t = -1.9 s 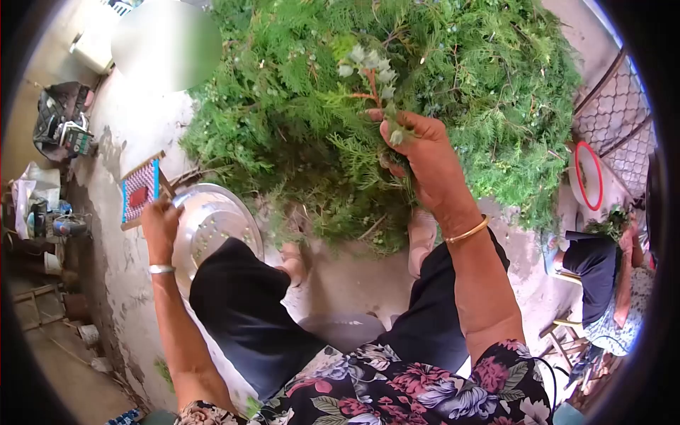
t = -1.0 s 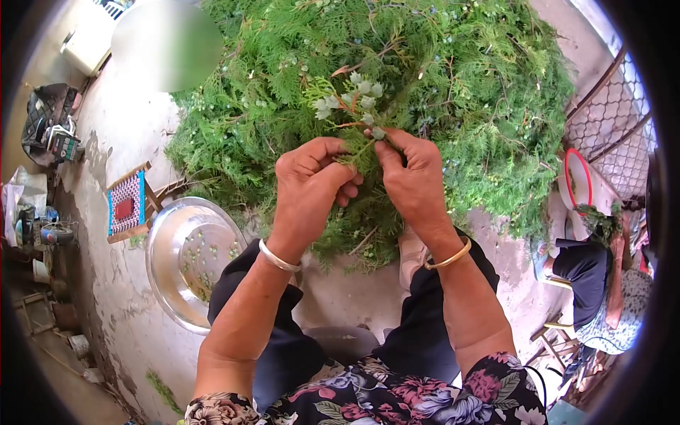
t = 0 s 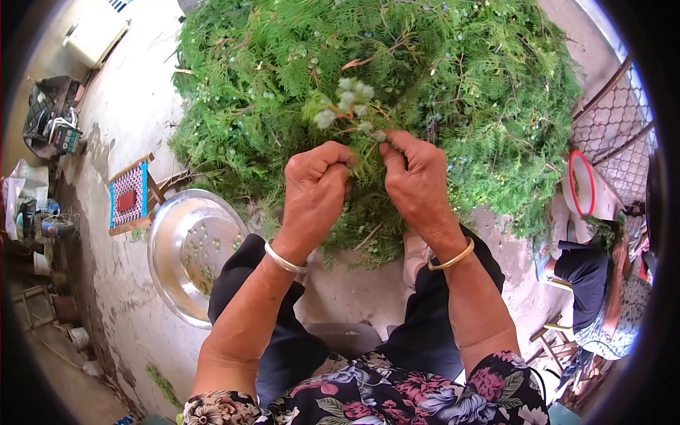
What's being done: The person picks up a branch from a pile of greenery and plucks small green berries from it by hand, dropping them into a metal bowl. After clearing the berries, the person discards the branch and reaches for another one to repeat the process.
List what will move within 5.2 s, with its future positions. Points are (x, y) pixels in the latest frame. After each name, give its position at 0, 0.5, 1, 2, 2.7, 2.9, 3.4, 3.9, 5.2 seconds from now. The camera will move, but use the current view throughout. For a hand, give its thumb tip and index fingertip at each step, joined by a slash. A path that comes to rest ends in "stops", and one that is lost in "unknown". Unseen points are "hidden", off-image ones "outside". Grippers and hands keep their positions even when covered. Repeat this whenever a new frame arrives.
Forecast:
cypress sprig with pale green berries: (356, 122) (358, 124) (352, 123) (367, 130) (346, 146) (344, 147) (348, 151) (343, 161) (344, 163)
left hand: (346, 166)/(359, 162) (368, 152)/(363, 163) (362, 161)/(360, 161) (307, 138)/(312, 129) (331, 142)/(312, 133) (328, 136)/(305, 131) (325, 138)/(311, 141) (287, 141)/(287, 143) (157, 224)/(152, 227)
right hand: (386, 147)/(383, 142) (384, 164)/(375, 139) (382, 153)/(381, 150) (387, 148)/(382, 156) (372, 162)/(379, 172) (369, 167)/(377, 172) (374, 169)/(379, 174) (369, 169)/(369, 182) (373, 178)/(368, 181)

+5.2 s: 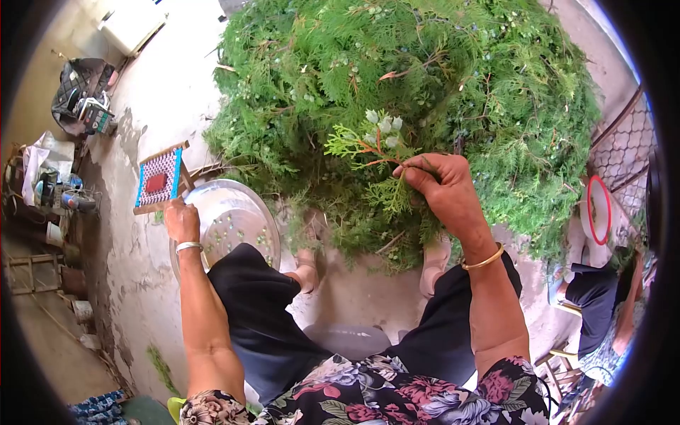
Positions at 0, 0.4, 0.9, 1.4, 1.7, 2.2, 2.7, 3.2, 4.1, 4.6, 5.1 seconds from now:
cypress sprig with pale green berries: (380, 157) (363, 185) (367, 189) (373, 190) (373, 199) (374, 200) (373, 200) (379, 203) (370, 193) (366, 189) (361, 195)
left hand: (189, 204)/(183, 207) (244, 177)/(249, 175) (338, 207)/(339, 205) (312, 170)/(321, 164) (353, 208)/(362, 199) (325, 164)/(328, 157) (318, 158)/(331, 160) (361, 196)/(349, 171) (302, 163)/(305, 152) (189, 219)/(177, 209) (332, 200)/(331, 210)
right hand: (405, 173)/(400, 175) (389, 193)/(385, 188) (394, 195)/(392, 190) (401, 195)/(400, 193) (395, 204)/(394, 202) (395, 204)/(397, 201) (399, 202)/(402, 201) (393, 206)/(404, 206) (398, 197)/(402, 196) (393, 196)/(389, 189) (394, 207)/(381, 198)

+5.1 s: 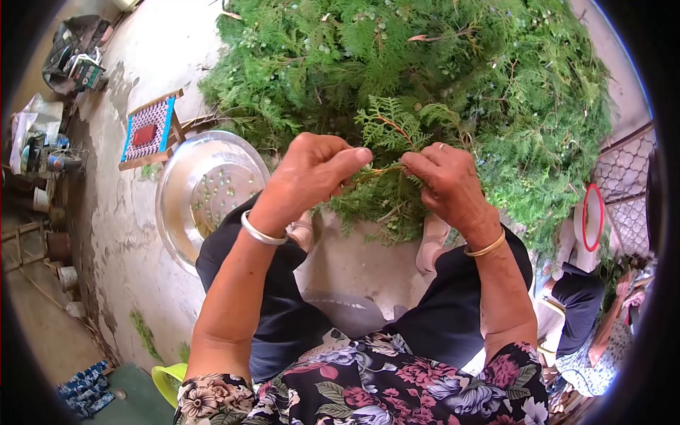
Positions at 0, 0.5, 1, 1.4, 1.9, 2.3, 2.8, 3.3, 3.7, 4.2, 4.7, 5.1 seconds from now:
cypress sprig with pale green berries: (391, 157) (404, 157) (483, 131) (485, 145) (419, 167) (137, 243) hidden hidden hidden hidden hidden hidden
cypress branch with thin woody stem: hidden hidden hidden hidden hidden hidden hidden (352, 176) (343, 185) (383, 161) (473, 127) (457, 140)
left hand: (361, 158)/(354, 170) (365, 155)/(360, 157) (186, 132)/(194, 131) (155, 234)/(136, 227) (410, 225)/(406, 214) (152, 263)/(160, 267) (182, 320)/(171, 305) (350, 183)/(345, 166) (340, 201)/(340, 195) (352, 158)/(353, 154) (425, 239)/(439, 192) (400, 115)/(394, 93)
right hand: (423, 175)/(412, 163) (429, 181)/(421, 170) (511, 125)/(486, 136) (507, 137)/(481, 137) (453, 162)/(424, 166) (422, 169)/(404, 175) (450, 163)/(437, 169) (492, 144)/(475, 145) (489, 146)/(470, 151) (460, 146)/(448, 161) (473, 121)/(465, 123) (454, 144)/(459, 137)

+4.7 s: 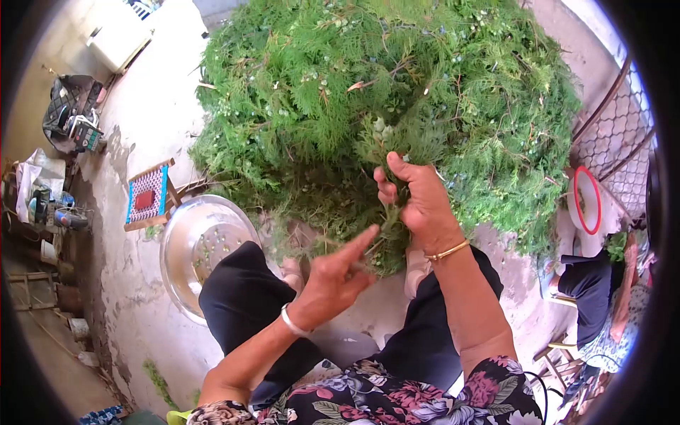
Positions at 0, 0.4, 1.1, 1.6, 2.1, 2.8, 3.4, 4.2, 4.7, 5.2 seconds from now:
cypress branch with thin woody stem: (395, 159) (372, 177) (361, 174) (372, 184) (367, 183) (366, 183) (362, 183) (358, 191) (356, 240) (347, 249)
left hand: (365, 267)/(367, 224) (312, 170)/(306, 153) (327, 182)/(326, 180) (304, 164)/(316, 180) (336, 192)/(334, 200) (343, 203)/(347, 198) (238, 169)/(248, 180) (325, 203)/(329, 209) (300, 186)/(319, 191) (312, 214)/(325, 215)
right hand: (391, 155)/(387, 158) (366, 181)/(375, 174) (349, 189)/(352, 187) (377, 186)/(380, 182) (363, 196)/(366, 197) (364, 197)/(373, 188) (362, 187)/(366, 184) (356, 205)/(358, 203) (365, 253)/(353, 235) (360, 263)/(350, 246)

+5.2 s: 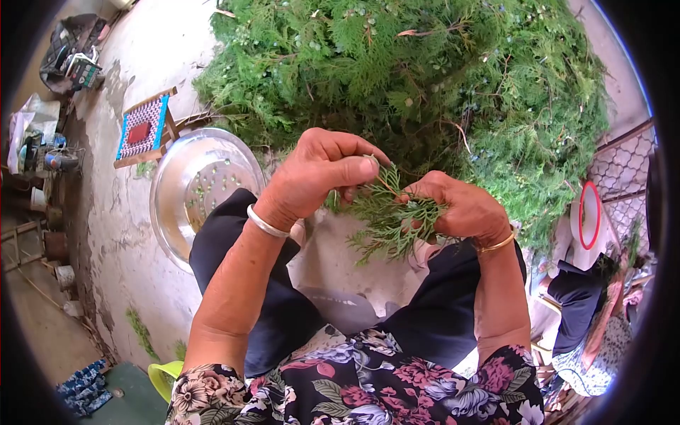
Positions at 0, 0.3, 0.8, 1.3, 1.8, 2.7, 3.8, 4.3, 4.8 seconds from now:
cypress branch with thin woody stem: (397, 210) (389, 188) (427, 151) (397, 171) (395, 172) (393, 172) (425, 138) (332, 139) hidden
left hand: (370, 162)/(378, 165) (363, 145)/(364, 147) (203, 131)/(178, 115) (368, 145)/(362, 136) (387, 177)/(392, 173) (347, 134)/(354, 144) (210, 158)/(186, 139) (265, 169)/(270, 170) (186, 351)/(187, 353)
right hand: (408, 230)/(396, 206) (405, 210)/(399, 185) (444, 171)/(428, 146) (401, 185)/(394, 169) (400, 187)/(394, 157) (404, 181)/(392, 151) (436, 151)/(444, 146) (422, 131)/(406, 139) (396, 153)/(387, 151)

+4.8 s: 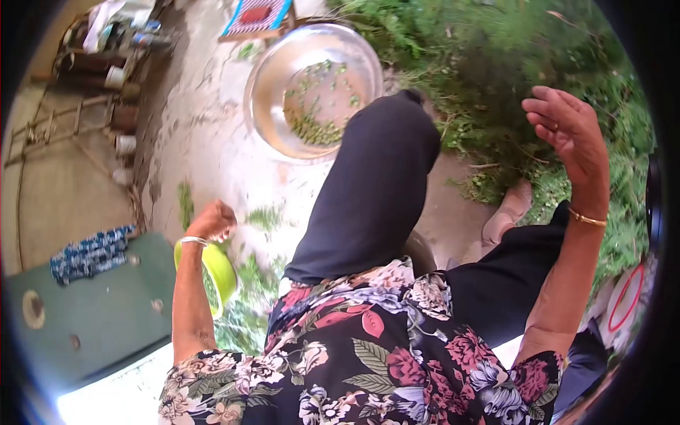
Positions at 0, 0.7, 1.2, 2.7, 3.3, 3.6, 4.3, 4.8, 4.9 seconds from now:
cypress branch with splintered orange stem: (587, 26) (587, 26) (587, 26) (587, 26) (587, 26) (587, 26) (587, 26) hidden (618, 82)
left hand: (232, 226)/(232, 228) (395, 51)/(403, 31) (401, 124)/(405, 117) (301, 245)/(300, 247) (313, 235)/(311, 237) (315, 237)/(316, 241) (332, 121)/(319, 104) (325, 123)/(316, 111) (326, 125)/(317, 112)
right hand: (549, 90)/(534, 91) (569, 101)/(556, 103) (569, 105)/(557, 106) (580, 234)/(581, 223) (485, 196)/(494, 195) (477, 210)/(485, 207) (568, 26)/(561, 26) (600, 93)/(595, 89) (592, 138)/(588, 132)

